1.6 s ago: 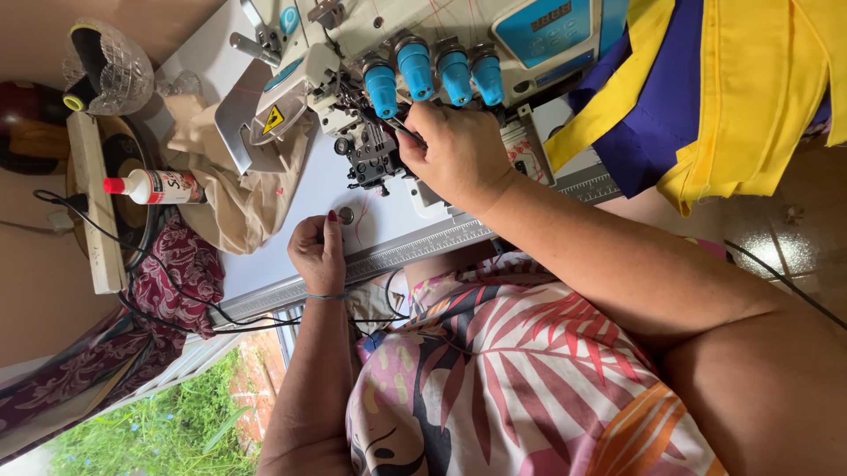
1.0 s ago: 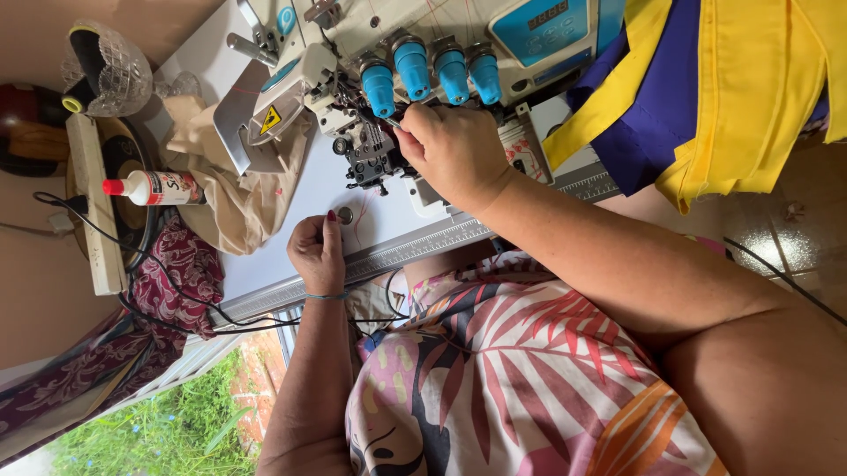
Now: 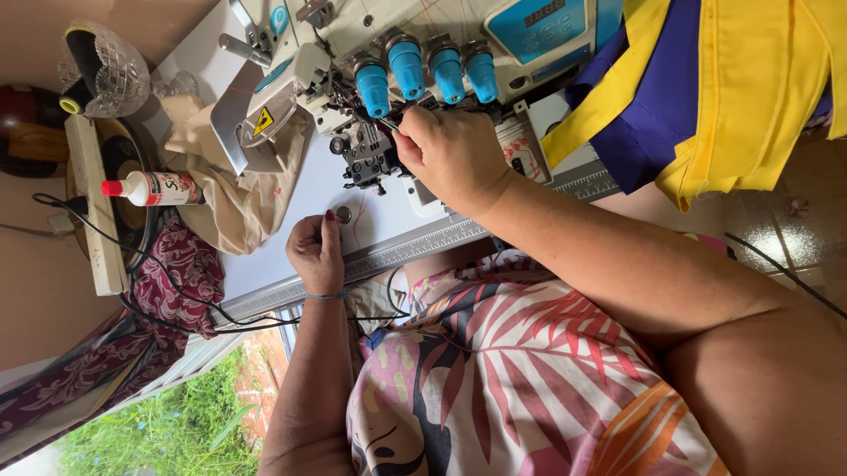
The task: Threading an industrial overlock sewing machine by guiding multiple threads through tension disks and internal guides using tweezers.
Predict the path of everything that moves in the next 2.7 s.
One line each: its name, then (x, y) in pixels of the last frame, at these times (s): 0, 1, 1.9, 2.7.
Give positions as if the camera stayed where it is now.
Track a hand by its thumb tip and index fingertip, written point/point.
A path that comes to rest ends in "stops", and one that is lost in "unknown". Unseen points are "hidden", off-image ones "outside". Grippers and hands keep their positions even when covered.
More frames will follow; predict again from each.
metal tweezers: (390, 126) (466, 250) (315, 160) hidden
left hand: (325, 215)/(333, 226) (471, 258)/(459, 235) (317, 158)/(313, 146) (338, 144)/(336, 136)
right hand: (407, 127)/(418, 143) (477, 244)/(478, 236) (539, 189)/(519, 169) (538, 184)/(521, 169)

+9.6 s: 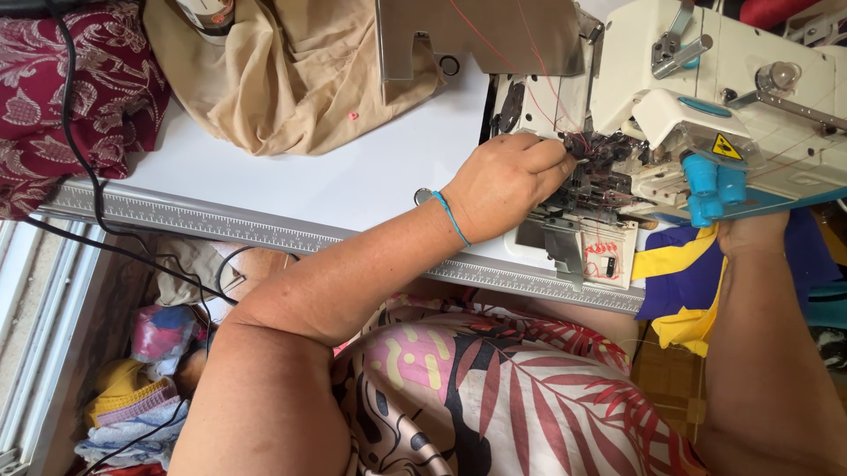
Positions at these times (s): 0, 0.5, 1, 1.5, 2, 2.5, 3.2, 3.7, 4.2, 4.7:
metal tweezers: hidden hidden hidden (548, 166) (496, 151) (391, 99) (334, 71) (305, 73) (273, 64) (226, 62)
left hand: (568, 162)/(561, 166) (562, 164)/(557, 164) (547, 160)/(553, 159) (531, 164)/(540, 168) (471, 156)/(489, 155) (360, 114)/(383, 112) (322, 89)/(318, 95) (302, 89)/(292, 90) (265, 86)/(251, 90) (211, 87)/(208, 93)
right hand: (818, 146)/(741, 171) outside/(808, 143) (814, 136)/(821, 121) (801, 252)/(820, 248) (773, 277)/(803, 272) (753, 264)/(784, 262) (743, 260)/(772, 257) stops

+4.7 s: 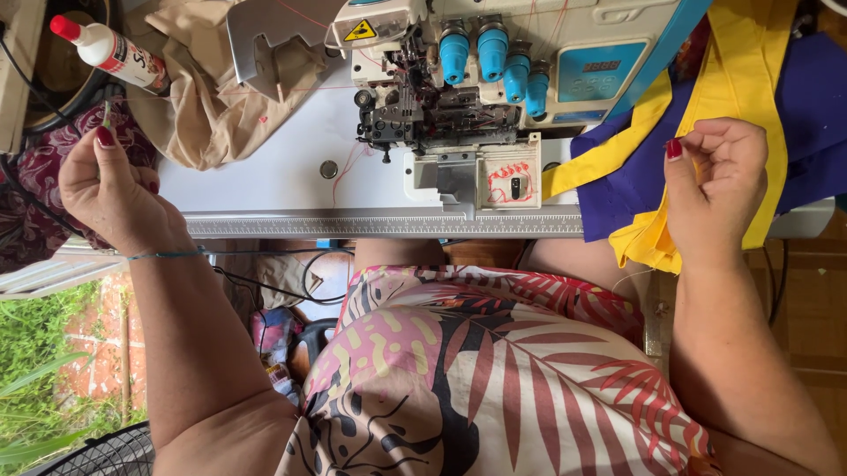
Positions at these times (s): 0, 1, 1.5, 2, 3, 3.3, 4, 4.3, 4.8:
metal tweezers: (107, 116) (122, 158) (251, 338) (269, 159) (286, 144) (267, 149) (289, 141) stops
left hand: (100, 136)/(105, 140) (108, 167)/(119, 164) (206, 333)/(233, 326) (271, 159)/(268, 159) (277, 155)/(267, 139) (242, 155)/(239, 155) (278, 167)/(270, 159) (303, 171)/(287, 187) (302, 168)/(286, 185)
right hand: (672, 144)/(703, 129) (607, 185)/(609, 183) (291, 363)/(304, 340) (340, 282)/(373, 329) (428, 315)/(457, 331) (570, 247)/(572, 243) (556, 199)/(556, 198) (568, 198)/(570, 195) (584, 197)/(586, 193)

